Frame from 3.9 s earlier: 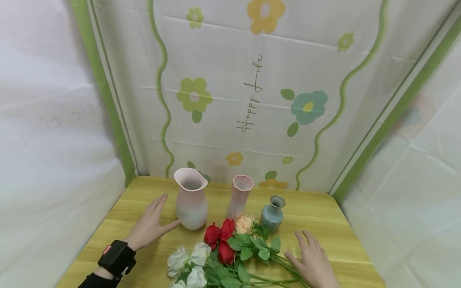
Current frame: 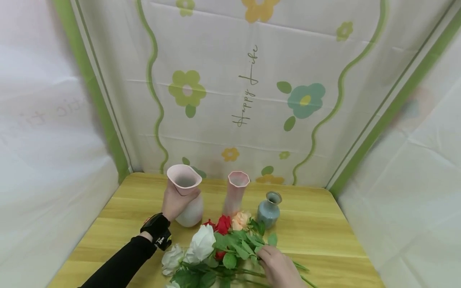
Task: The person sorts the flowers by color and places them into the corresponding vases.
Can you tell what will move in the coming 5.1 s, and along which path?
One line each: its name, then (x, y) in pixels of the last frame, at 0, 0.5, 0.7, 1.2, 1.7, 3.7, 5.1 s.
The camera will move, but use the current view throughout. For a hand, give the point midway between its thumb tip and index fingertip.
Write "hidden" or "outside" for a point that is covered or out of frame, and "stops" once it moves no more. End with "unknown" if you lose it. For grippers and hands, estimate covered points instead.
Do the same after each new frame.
white rose with leafy stem: (201, 243) (209, 222) (211, 214) (220, 196) (231, 182) hidden (309, 148)
right hand: (257, 266) (261, 252) (259, 248) (257, 238) (255, 235) unknown

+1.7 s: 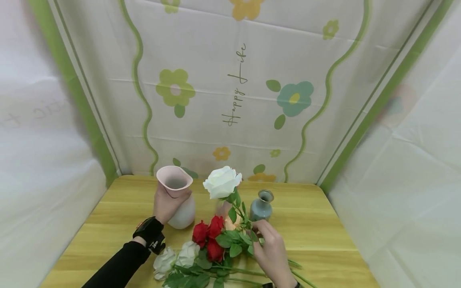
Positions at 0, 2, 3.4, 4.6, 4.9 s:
white rose with leafy stem: (223, 182) hidden (299, 146) (212, 137) (185, 136)

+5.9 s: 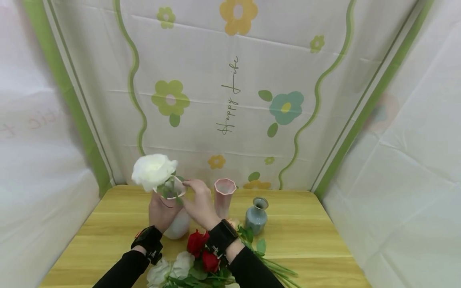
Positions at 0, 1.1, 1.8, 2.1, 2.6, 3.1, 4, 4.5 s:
white rose with leafy stem: (154, 171) (144, 179) stops
right hand: (180, 191) (203, 259) (220, 279) (224, 285) outside stops

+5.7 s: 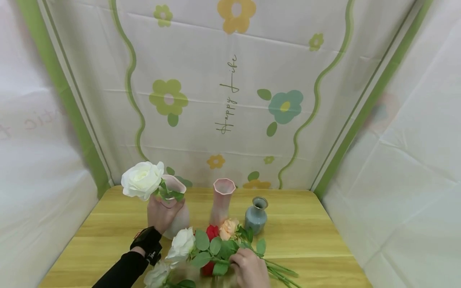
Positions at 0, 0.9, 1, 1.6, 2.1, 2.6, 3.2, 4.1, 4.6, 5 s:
white rose with leafy stem: (181, 246) (205, 205) (206, 204) (221, 193) (251, 187) (266, 184) (285, 178) (293, 166) (298, 160) (297, 156)
right hand: (230, 268) (232, 251) (233, 251) (236, 248) (242, 244) (246, 238) (251, 226) unknown

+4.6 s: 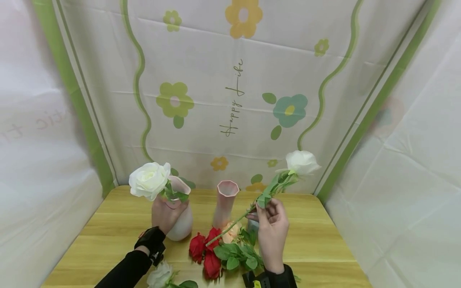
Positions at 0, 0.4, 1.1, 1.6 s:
white rose with leafy stem: (302, 163) (301, 160) (300, 152) (305, 153)

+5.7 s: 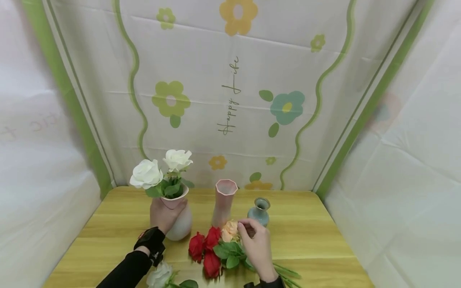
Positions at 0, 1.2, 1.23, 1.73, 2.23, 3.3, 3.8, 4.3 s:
white rose with leafy stem: (160, 275) (160, 275) (160, 275) (160, 275) (160, 275) (159, 277) (161, 275) (167, 262)
right hand: (237, 225) outside outside outside outside outside outside outside

